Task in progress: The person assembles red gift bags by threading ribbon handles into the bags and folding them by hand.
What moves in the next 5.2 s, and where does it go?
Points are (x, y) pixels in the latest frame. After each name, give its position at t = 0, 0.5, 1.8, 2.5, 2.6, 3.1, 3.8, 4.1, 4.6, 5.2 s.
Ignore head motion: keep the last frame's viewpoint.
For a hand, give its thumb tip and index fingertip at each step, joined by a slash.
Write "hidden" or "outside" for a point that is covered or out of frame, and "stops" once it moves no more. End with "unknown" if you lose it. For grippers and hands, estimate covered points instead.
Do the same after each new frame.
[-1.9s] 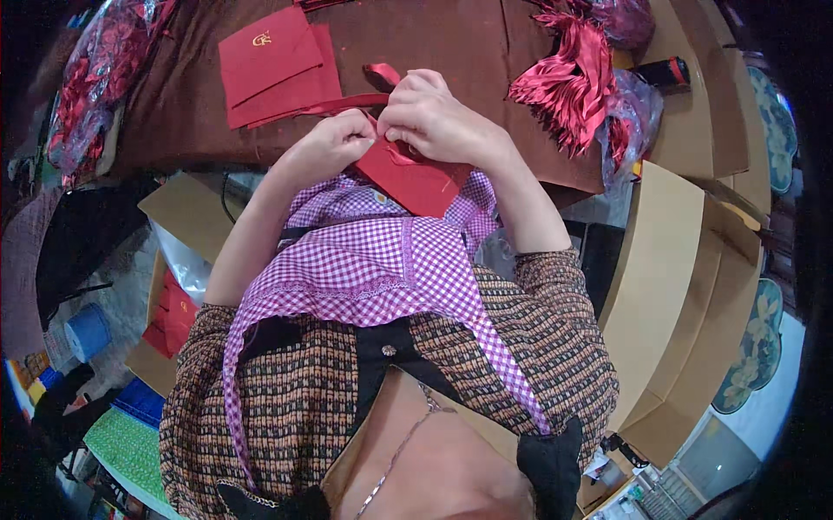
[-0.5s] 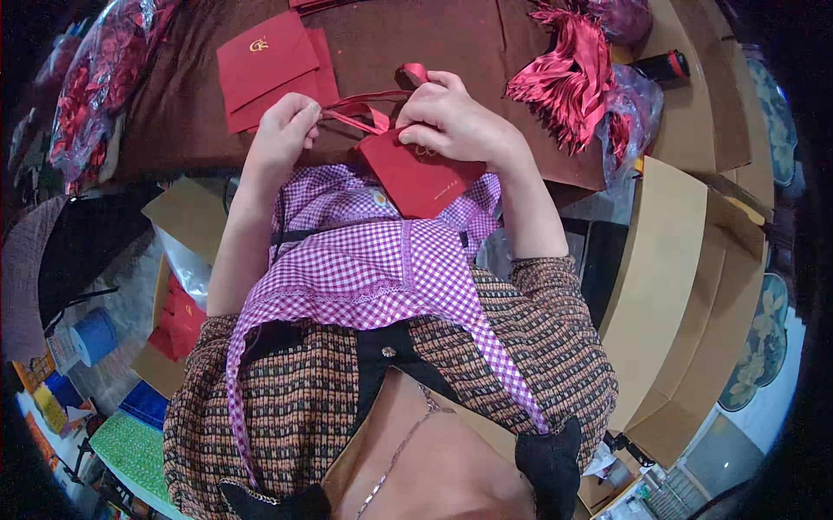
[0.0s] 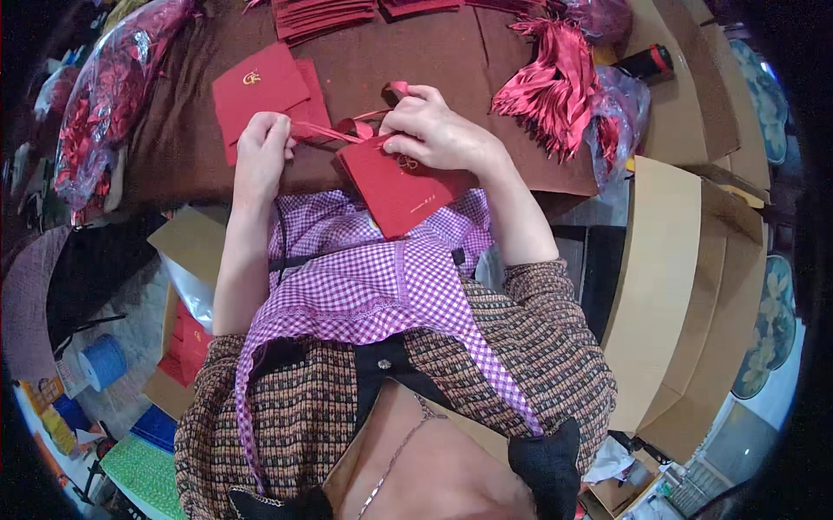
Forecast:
red gift bag with gold logo: (405, 179) (404, 149) outside outside outside outside outside hidden hidden hidden
red gift bag with gold logo: (259, 90) (259, 90) (259, 90) (273, 94) (280, 98) (262, 107) (370, 124) (367, 138) (366, 149) (364, 156)
red satin ribbon: (333, 133) (358, 93) hidden hidden hidden hidden hidden hidden hidden hidden
red satin ribbon: hidden hidden hidden hidden hidden hidden (522, 64) (466, 75) (463, 84) (464, 98)
left hand: (284, 118)/(291, 124) (302, 131)/(316, 128) (249, 141)/(265, 139) (245, 87)/(228, 68) (251, 87)/(234, 66) (224, 87)/(211, 82) (332, 125)/(335, 101) (336, 128)/(337, 104) (344, 125)/(345, 109) (347, 132)/(345, 111)
right hand: (388, 146)/(390, 140) (394, 110)/(394, 102) outside (415, 0)/outside (460, 24)/(456, 11) (514, 92)/(508, 80) (480, 95)/(479, 86) (394, 97)/(389, 87) (375, 112)/(376, 105) (368, 116)/(376, 114)

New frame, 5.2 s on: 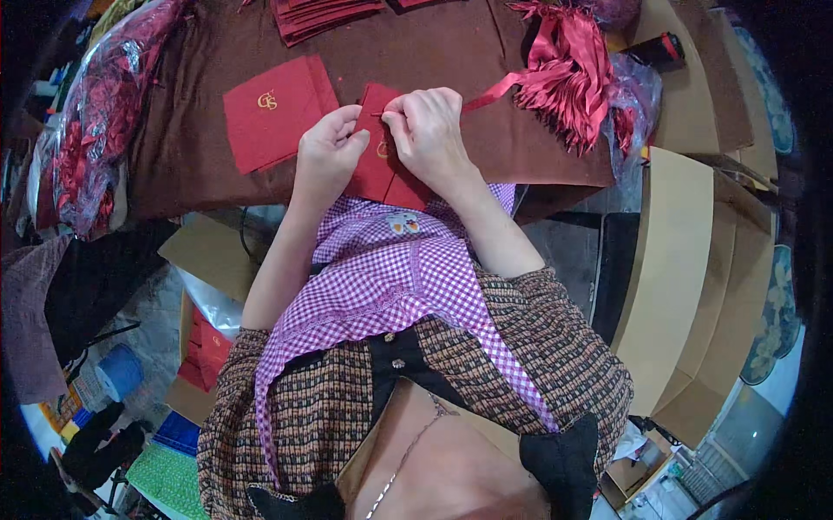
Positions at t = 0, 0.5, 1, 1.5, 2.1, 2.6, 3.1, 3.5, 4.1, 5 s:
red gift bag with gold logo: (384, 156) (379, 156) (380, 159) (387, 154) (385, 154) (393, 154) (396, 158) (410, 156) (408, 166) (397, 159)
red satin ribbon: (488, 96) (486, 102) (482, 105) (482, 103) (488, 113) (485, 112) (495, 121) (507, 104) (499, 118) (490, 109)
left hand: (366, 133)/(362, 110) (366, 134)/(363, 112) (370, 136)/(361, 112) (367, 133)/(362, 107) (369, 133)/(364, 105) (375, 136)/(365, 110) (376, 138)/(371, 107) (364, 137)/(372, 110) (373, 140)/(385, 120) (382, 147)/(382, 122)
right hand: (389, 116)/(397, 113) (387, 121)/(397, 119) (383, 125)/(393, 122) (387, 119)/(395, 118) (387, 119)/(398, 118) (394, 116)/(403, 115) (399, 116)/(408, 115) (428, 100)/(432, 98) (418, 121)/(424, 120) (403, 130)/(413, 129)

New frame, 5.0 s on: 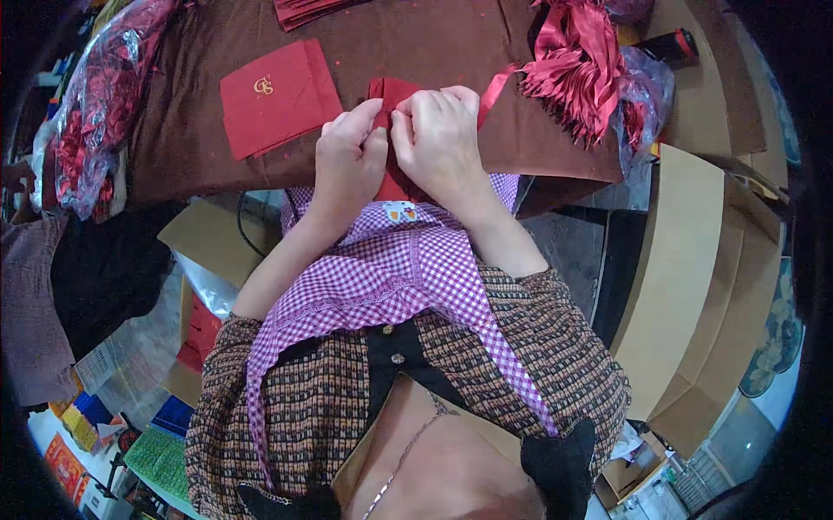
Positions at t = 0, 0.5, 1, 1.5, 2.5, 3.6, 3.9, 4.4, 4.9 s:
red gift bag with gold logo: (393, 146) (404, 147) (412, 149) (416, 148) (402, 154) (416, 137) (415, 133) (415, 130) (413, 123)
red satin ribbon: (491, 95) (486, 88) (489, 94) (496, 95) (430, 136) (445, 105) (439, 91) (444, 95) (420, 85)
left hand: (378, 132)/(379, 107) (379, 118)/(381, 104) (379, 127)/(384, 108) (390, 124)/(388, 105) (365, 116)/(367, 113) (368, 133)/(358, 122) (362, 128)/(353, 122) (357, 127)/(362, 115) (362, 125)/(367, 114)
right hand: (399, 116)/(409, 115) (408, 114)/(412, 110) (409, 103)/(407, 96) (415, 110)/(416, 103) (396, 97)/(387, 89) (517, 130)/(522, 119) (535, 118)/(533, 105) (542, 117)/(524, 95) (408, 130)/(402, 120)

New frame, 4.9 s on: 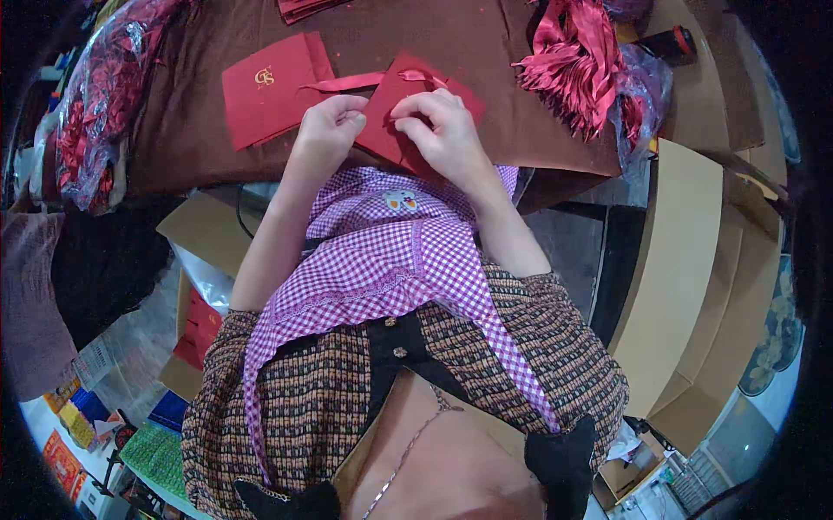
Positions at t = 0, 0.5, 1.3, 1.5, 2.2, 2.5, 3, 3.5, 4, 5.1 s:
red gift bag with gold logo: (411, 114) (415, 108) (419, 103) (421, 100) (419, 98) (417, 99) (419, 96) (424, 94) (419, 106) (424, 101)
left hand: (361, 116)/(366, 105) (366, 117)/(369, 105) (371, 121)/(372, 108) (369, 120)/(372, 108) (369, 115)/(370, 100) (370, 119)/(371, 102) (374, 118)/(375, 104) (374, 121)/(375, 106) (371, 125)/(370, 116) (378, 128)/(379, 107)
right hand: (407, 121)/(401, 111) (395, 119)/(399, 109) (393, 118)/(397, 110) (392, 120)/(392, 116) (403, 107)/(408, 95) (403, 115)/(407, 104) (397, 117)/(400, 108) (395, 123)/(396, 118) (387, 128)/(389, 124) (400, 119)/(406, 114)

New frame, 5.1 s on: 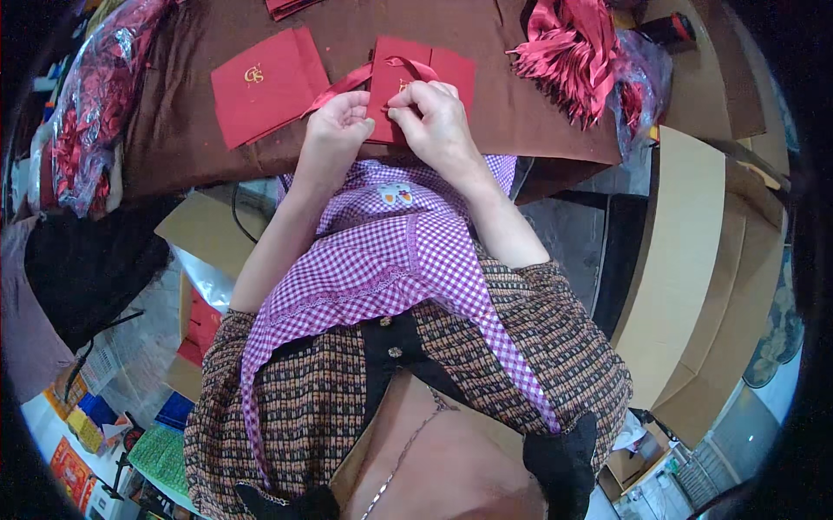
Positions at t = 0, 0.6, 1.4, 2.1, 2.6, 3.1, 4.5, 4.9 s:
red gift bag with gold logo: (418, 91) (422, 87) (420, 92) (422, 88) (425, 84) (430, 83) (423, 86) (422, 135)
red satin ribbon: (413, 65) (411, 61) (409, 65) (420, 63) (416, 61) (417, 62) (416, 62) (413, 121)
left hand: (371, 120)/(372, 99) (370, 122)/(374, 101) (369, 125)/(370, 106) (368, 116)/(368, 95) (373, 114)/(370, 95) (377, 111)/(380, 101) (376, 112)/(381, 98) (385, 116)/(388, 111)
right hand: (394, 110)/(399, 105) (393, 109)/(394, 106) (389, 108)/(396, 97) (400, 108)/(404, 103) (394, 107)/(401, 105) (398, 107)/(408, 107) (402, 108)/(407, 104) (416, 98)/(397, 89)

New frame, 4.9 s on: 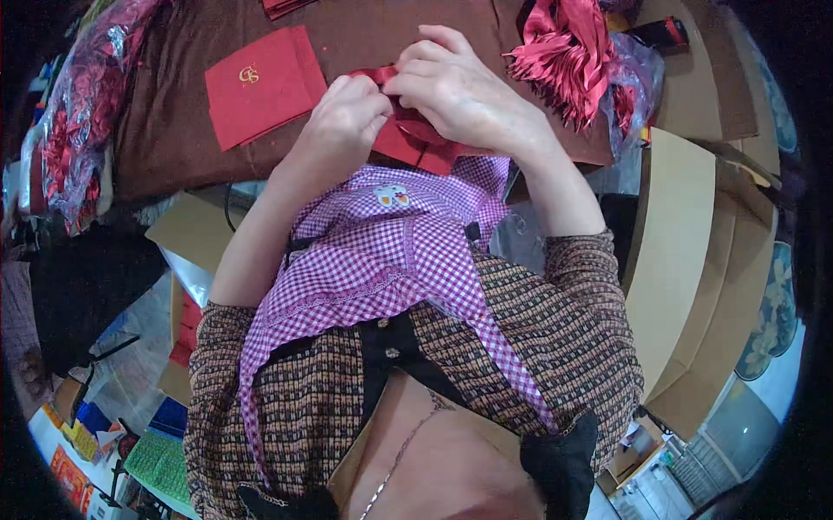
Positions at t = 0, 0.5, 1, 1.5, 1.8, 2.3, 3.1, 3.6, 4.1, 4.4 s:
red gift bag with gold logo: (419, 136) (434, 149) (391, 123) (335, 135) (372, 126) (384, 114) (370, 116) (369, 115) (381, 107) (384, 108)
red satin ribbon: (410, 122) (372, 98) (371, 49) (311, 61) (347, 57) (316, 66) (303, 75) (302, 74) (313, 62) (317, 60)
red satin ribbon: hidden hidden hidden hidden hidden hidden hidden hidden (505, 50) (483, 53)
left hand: (382, 116)/(385, 112) (304, 77)/(303, 70) (346, 95)/(354, 68) (339, 84)/(340, 63) (331, 72)/(328, 39) (364, 89)/(358, 61) (337, 93)/(338, 83) (334, 96)/(335, 82) (342, 85)/(343, 70) (345, 86)/(344, 70)
right hand: (414, 99)/(395, 90) (445, 123)/(442, 120) (431, 83)/(423, 79) (372, 83)/(351, 79) (391, 74)/(369, 77) (394, 51)/(356, 54) (506, 51)/(504, 36) (524, 61)/(518, 53) (464, 35)/(464, 30) (389, 84)/(389, 77)

